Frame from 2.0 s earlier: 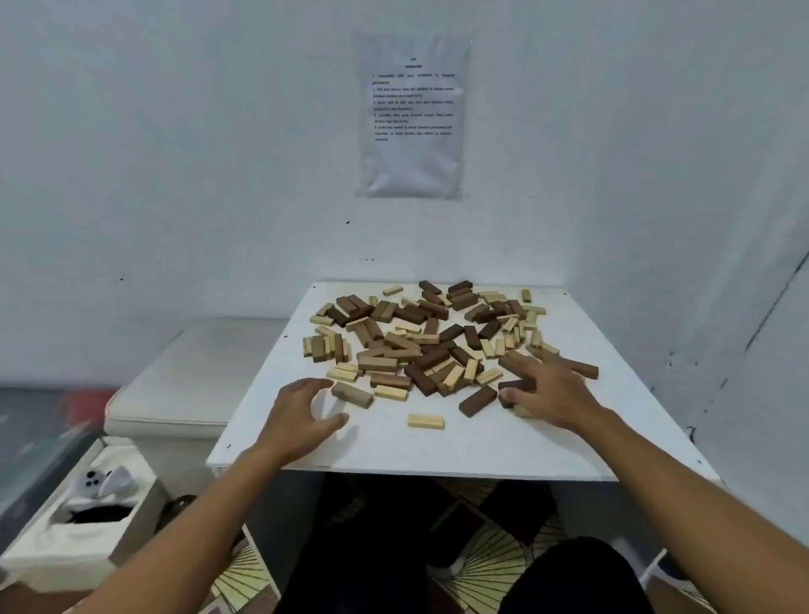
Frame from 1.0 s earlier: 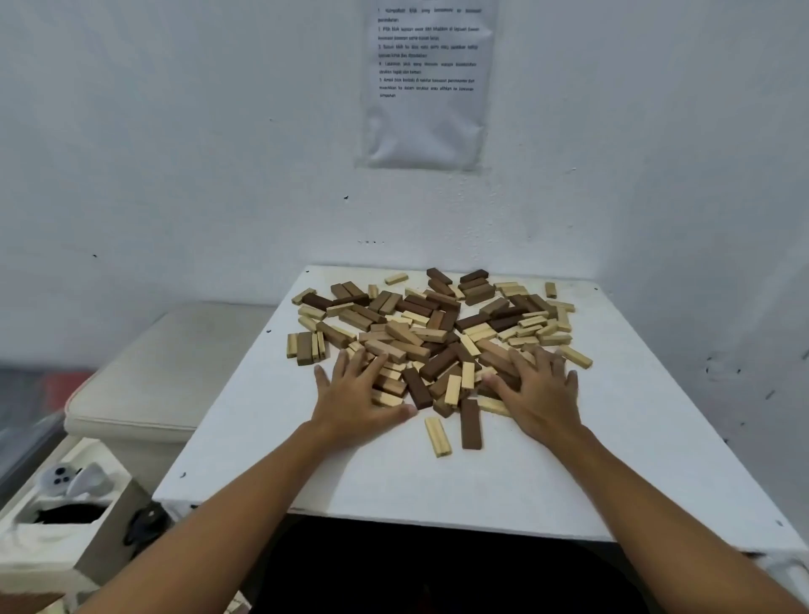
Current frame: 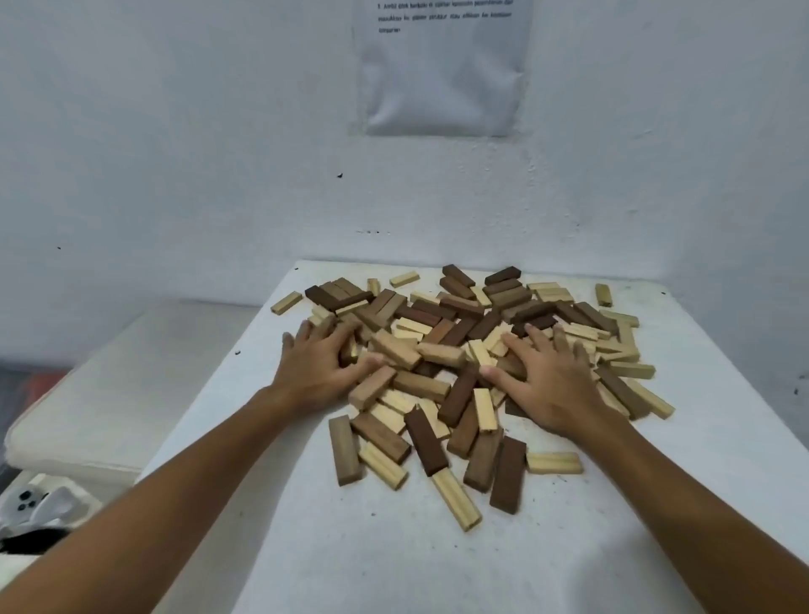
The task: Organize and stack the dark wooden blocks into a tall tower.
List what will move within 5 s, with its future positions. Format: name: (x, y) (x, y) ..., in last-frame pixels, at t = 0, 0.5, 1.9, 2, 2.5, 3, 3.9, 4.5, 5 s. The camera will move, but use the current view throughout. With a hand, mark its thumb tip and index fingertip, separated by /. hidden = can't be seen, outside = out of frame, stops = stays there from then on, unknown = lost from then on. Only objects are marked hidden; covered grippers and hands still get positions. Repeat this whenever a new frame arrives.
pile of light and dark wooden blocks: (461, 361) (468, 341) (463, 316) (464, 317) (467, 313) (466, 319) (470, 307) stops
medium brown wooden block: hidden hidden hidden hidden (416, 327) (416, 327) (434, 319) (428, 321) (428, 322)
grayish tan wooden block: hidden hidden hidden hidden (409, 348) (409, 348) (427, 336) (427, 339) (433, 340)
left hand: (380, 356)/(359, 319) (373, 314)/(355, 296) (419, 355)/(392, 318) (422, 345)/(400, 317) (367, 284)/(349, 281) (432, 306)/(407, 273) (447, 338)/(436, 309) (435, 345)/(435, 311) (435, 359)/(433, 316)
right hand: (485, 365)/(503, 332) (463, 382)/(472, 334) (479, 395)/(515, 345) (473, 384)/(502, 354) (553, 310)/(558, 290) (507, 304)/(524, 298) (494, 328)/(502, 318) (486, 307)/(498, 294) (501, 314)/(499, 318)

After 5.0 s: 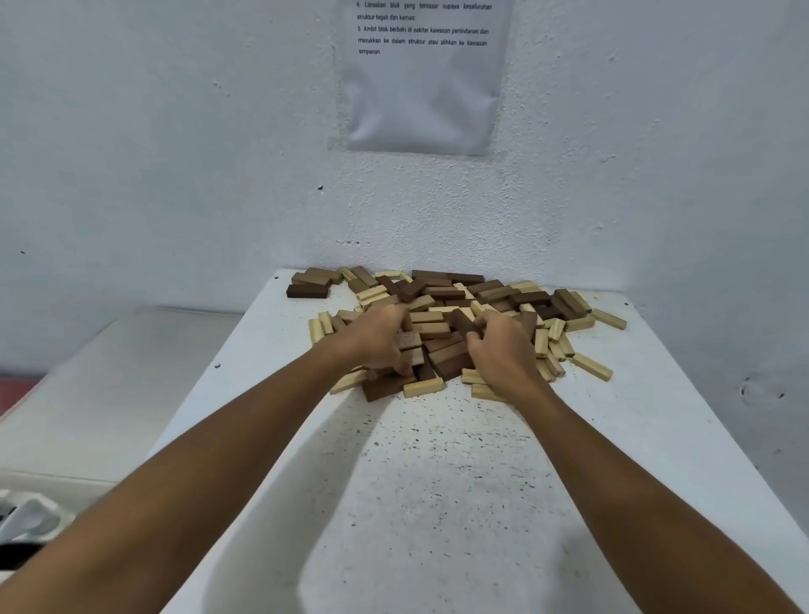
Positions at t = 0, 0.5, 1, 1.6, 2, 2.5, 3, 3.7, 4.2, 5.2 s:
medium brown wooden block: (406, 341) (407, 360) (415, 558) (387, 584) (405, 587) (415, 582) (415, 581) (417, 576) (416, 572) (416, 569)
grayish tan wooden block: (411, 357) (418, 376) (435, 556) (431, 598) (436, 602) (443, 582) (443, 582) (443, 579) stops
dark reddish-brown wooden block: (464, 324) (463, 371) (481, 565) (478, 589) (484, 581) (469, 569) (469, 569) (470, 572) stops
warm brown wooden block: hidden hidden hidden hidden hidden hidden hidden hidden (387, 426) (389, 396)
left hand: (413, 373)/(411, 329) (427, 389)/(415, 361) (455, 557)/(425, 535) (375, 608)/(421, 522) outside/(429, 522) outside/(445, 511) outside/(443, 501) outside/(444, 507) outside/(444, 503) (390, 410)/(388, 391)
right hand: (476, 329)/(474, 332) (469, 384)/(468, 334) (488, 589)/(474, 534) outside/(437, 522) outside/(448, 498) outside/(462, 497) outside/(457, 491) outside/(449, 492) outside/(446, 495) (461, 399)/(455, 374)

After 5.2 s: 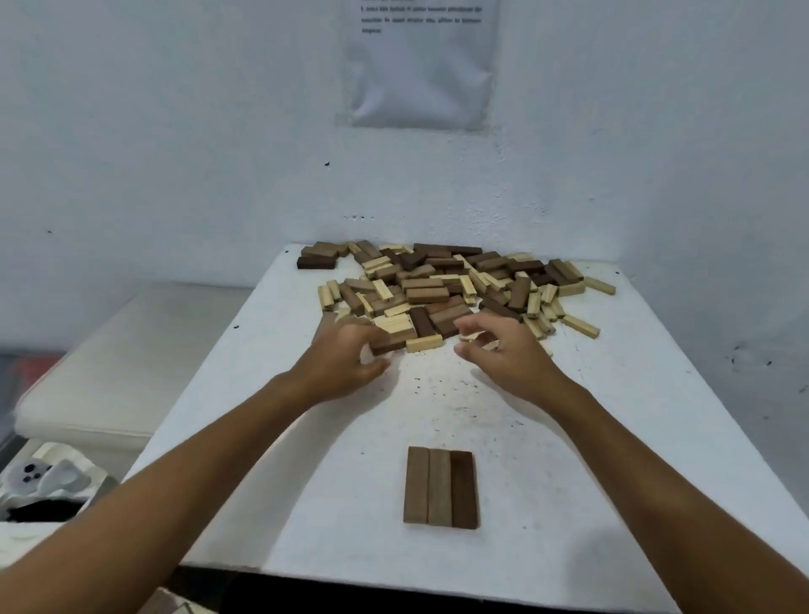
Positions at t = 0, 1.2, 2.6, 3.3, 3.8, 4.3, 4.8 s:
warm brown wooden block: (392, 342) (303, 309) (422, 394) (430, 396) (435, 394) (429, 396) (433, 385)
tan wooden block: hidden (404, 288) (452, 399) (452, 398) (452, 397) (447, 399) (449, 387)
brown wooden block: hidden hidden (479, 359) (487, 382) (472, 398) (466, 401) (467, 389)
left hand: (393, 357)/(392, 343) (328, 315)/(304, 325) (430, 379)/(425, 362) (435, 422)/(438, 369) (447, 420)/(448, 361) (442, 419)/(443, 367) (480, 410)/(451, 334)
right hand: (457, 346)/(452, 325) (404, 299)/(396, 283) (453, 378)/(458, 375) (466, 384)/(482, 373) (473, 402)/(477, 368) (466, 406)/(471, 375) (469, 386)/(467, 369)

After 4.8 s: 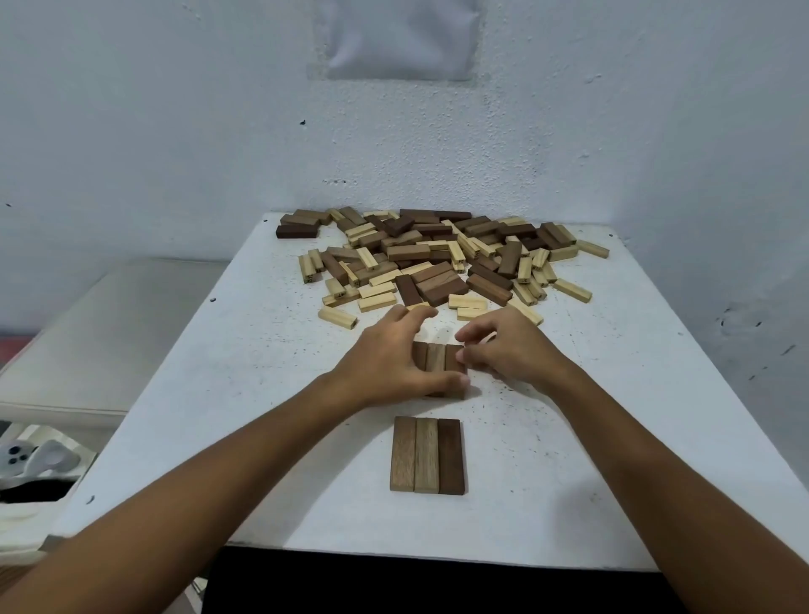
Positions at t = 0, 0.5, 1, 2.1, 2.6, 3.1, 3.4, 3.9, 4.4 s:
warm brown wooden block: (420, 356) (441, 339) (437, 339) (437, 339) (437, 340) (436, 342) (434, 339) (430, 398) (429, 431)
tan wooden block: (436, 357) (440, 355) (438, 354) (438, 354) (436, 354) (436, 356) (434, 352) (430, 416) (429, 450)
brown wooden block: (455, 358) (440, 371) (441, 372) (441, 372) (436, 371) (436, 372) (434, 370) (431, 442) (429, 478)
left hand: (468, 380)/(439, 303) (431, 387)/(461, 296) (396, 302)/(410, 275) (413, 368)/(411, 320) (423, 377)/(420, 321) (425, 383)/(419, 328) (426, 378)/(419, 323) (417, 451)/(419, 365) (414, 485)/(418, 398)
right hand: (458, 356)/(455, 338) (450, 362)/(477, 373) (498, 299)/(479, 285) (463, 355)/(458, 314) (447, 385)/(449, 324) (447, 386)/(446, 329) (446, 380)/(443, 326) (445, 444)/(438, 376) (443, 483)/(436, 406)

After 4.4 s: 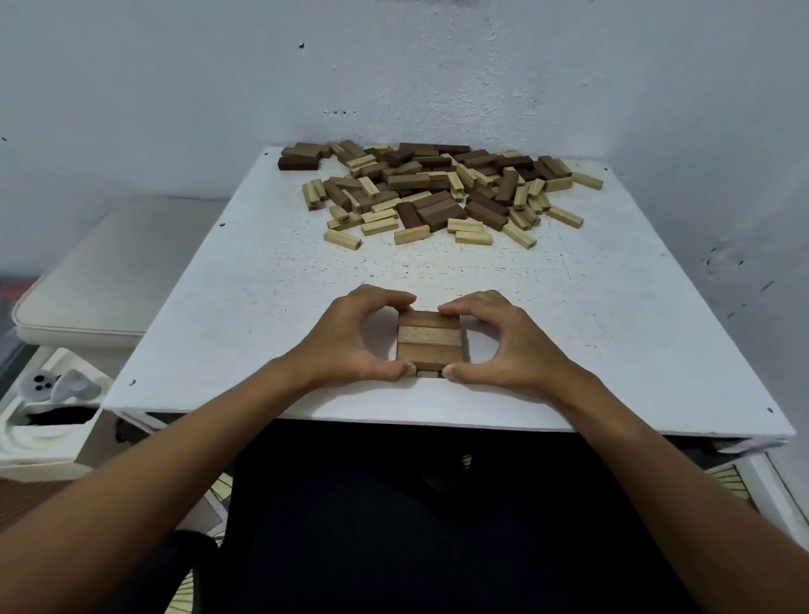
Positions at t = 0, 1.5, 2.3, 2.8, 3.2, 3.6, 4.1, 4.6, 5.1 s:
left hand: (416, 365)/(420, 300) (417, 371)/(417, 310) (418, 369)/(416, 311) (416, 370)/(416, 310) (413, 366)/(418, 323) (414, 368)/(418, 318) (416, 368)/(419, 322) (415, 367)/(419, 322) (395, 340)/(403, 311)
right hand: (442, 370)/(435, 307) (441, 360)/(444, 300) (465, 332)/(452, 300) (468, 335)/(451, 299) (464, 361)/(439, 306) (462, 359)/(441, 305) (464, 356)/(440, 306) (443, 365)/(438, 306) (458, 335)/(442, 305)

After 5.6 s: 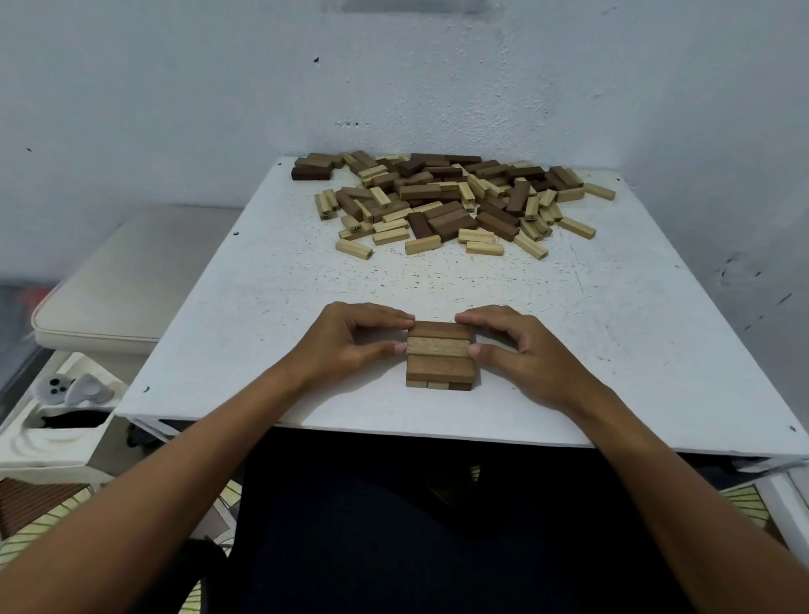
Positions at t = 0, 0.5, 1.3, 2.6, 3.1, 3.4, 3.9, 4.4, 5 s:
very dark brown wooden block: (420, 225) (420, 225) (423, 225) (415, 220) (394, 231) (331, 279) (328, 293) (332, 286) (336, 289)
medium brown wooden block: hidden (449, 218) (447, 210) (448, 207) (436, 212) (359, 276) (346, 291) (350, 282) (353, 284)
dark brown wooden block: hidden (457, 227) (455, 222) hidden hidden (388, 257) (372, 273) (377, 282) (371, 286)
left hand: (401, 346)/(411, 322) (402, 342)/(409, 317) (424, 227)/(424, 221) (420, 239)/(420, 208) (397, 255)/(401, 220) (336, 306)/(339, 269) (351, 321)/(340, 275) (357, 310)/(347, 267) (363, 311)/(348, 272)
right hand: (467, 346)/(455, 318) (469, 341)/(457, 312) (438, 230)/(459, 222) (427, 229)/(464, 221) (428, 243)/(435, 206) (365, 306)/(353, 253) (367, 292)/(345, 260) (365, 291)/(360, 259) (377, 302)/(364, 263)

